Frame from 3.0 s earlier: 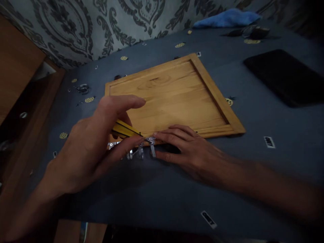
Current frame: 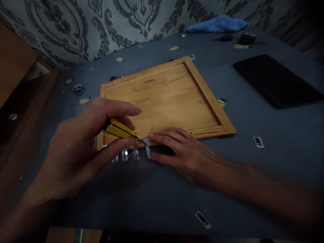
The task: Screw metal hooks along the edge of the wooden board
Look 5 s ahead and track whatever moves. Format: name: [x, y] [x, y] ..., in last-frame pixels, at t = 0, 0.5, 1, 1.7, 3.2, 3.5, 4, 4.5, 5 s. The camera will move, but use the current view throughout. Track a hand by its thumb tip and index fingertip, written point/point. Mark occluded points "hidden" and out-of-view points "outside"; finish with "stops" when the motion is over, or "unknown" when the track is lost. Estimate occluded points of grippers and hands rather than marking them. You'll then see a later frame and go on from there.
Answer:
yellow and black screwdriver: [122, 130] [124, 131] [124, 133] [124, 135] hidden [128, 131] [124, 128] [111, 126] [105, 120]

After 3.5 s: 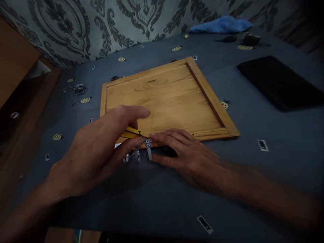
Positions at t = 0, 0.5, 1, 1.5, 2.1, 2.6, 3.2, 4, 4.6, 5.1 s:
yellow and black screwdriver: [130, 132] [127, 129] [114, 127] [107, 121] [108, 125] [118, 130] [120, 131] [124, 133] [128, 133] [111, 127]
left hand: [134, 134]/[146, 113] [130, 133]/[140, 108] [124, 132]/[128, 97] [121, 124]/[124, 99] [120, 132]/[126, 99] [127, 137]/[135, 105] [128, 139]/[137, 104] [132, 139]/[137, 115] [138, 138]/[142, 123] [123, 132]/[124, 99]
right hand: [165, 156]/[148, 156] [166, 156]/[149, 157] [167, 155]/[149, 156] [170, 157]/[148, 156] [172, 157]/[149, 156] [168, 157]/[149, 157] stops

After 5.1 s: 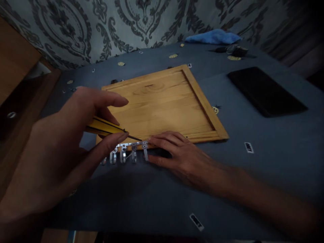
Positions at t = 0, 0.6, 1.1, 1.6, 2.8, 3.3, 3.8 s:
yellow and black screwdriver: [110, 128] [122, 131] [124, 131] [126, 132] [133, 138] [121, 130] [111, 139]
left hand: [121, 133]/[123, 103] [131, 136]/[137, 109] [132, 137]/[134, 114] [131, 137]/[134, 118] [142, 139]/[148, 127] [126, 134]/[134, 117] [114, 140]/[118, 121]

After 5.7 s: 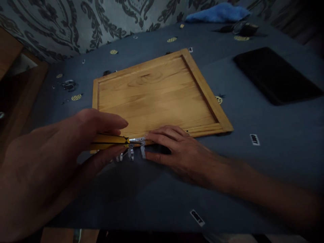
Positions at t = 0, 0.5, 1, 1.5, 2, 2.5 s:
yellow and black screwdriver: hidden hidden hidden [114, 141] [109, 135] [104, 127]

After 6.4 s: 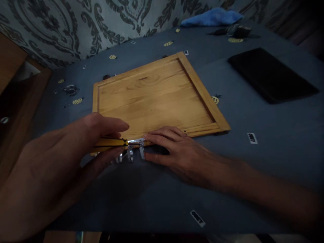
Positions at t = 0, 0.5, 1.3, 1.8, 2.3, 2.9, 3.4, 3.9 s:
yellow and black screwdriver: [114, 143] [115, 144] [109, 126] [132, 127] [133, 127] [133, 127] [133, 127] [121, 126]
left hand: [111, 147]/[115, 125] [114, 153]/[118, 133] [117, 128]/[119, 116] [126, 124]/[127, 124] [144, 162]/[143, 135] [142, 158]/[143, 134] [142, 158]/[140, 134] [143, 158]/[137, 135]
right hand: [158, 155]/[142, 155] [156, 156]/[141, 155] [159, 155]/[142, 156] [160, 154]/[142, 156] [156, 157]/[141, 156] [157, 156]/[142, 156] [160, 155]/[144, 154] [130, 125]/[132, 127]

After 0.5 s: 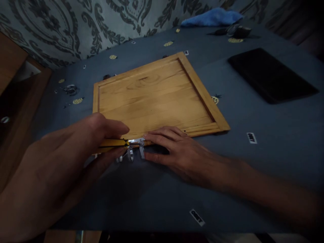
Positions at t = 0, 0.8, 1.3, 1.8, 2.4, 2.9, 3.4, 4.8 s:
yellow and black screwdriver: [115, 143] [110, 126] [132, 127] [134, 127] [134, 127] [134, 127] [121, 126] [158, 117]
left hand: [114, 152]/[118, 132] [117, 128]/[119, 115] [126, 123]/[128, 124] [144, 161]/[143, 135] [141, 158]/[143, 133] [142, 158]/[140, 134] [143, 158]/[137, 135] [143, 158]/[138, 132]
right hand: [156, 156]/[141, 155] [159, 155]/[142, 156] [160, 154]/[142, 155] [156, 156]/[141, 156] [157, 156]/[142, 156] [160, 154]/[144, 154] [130, 125]/[132, 127] [147, 134]/[146, 122]

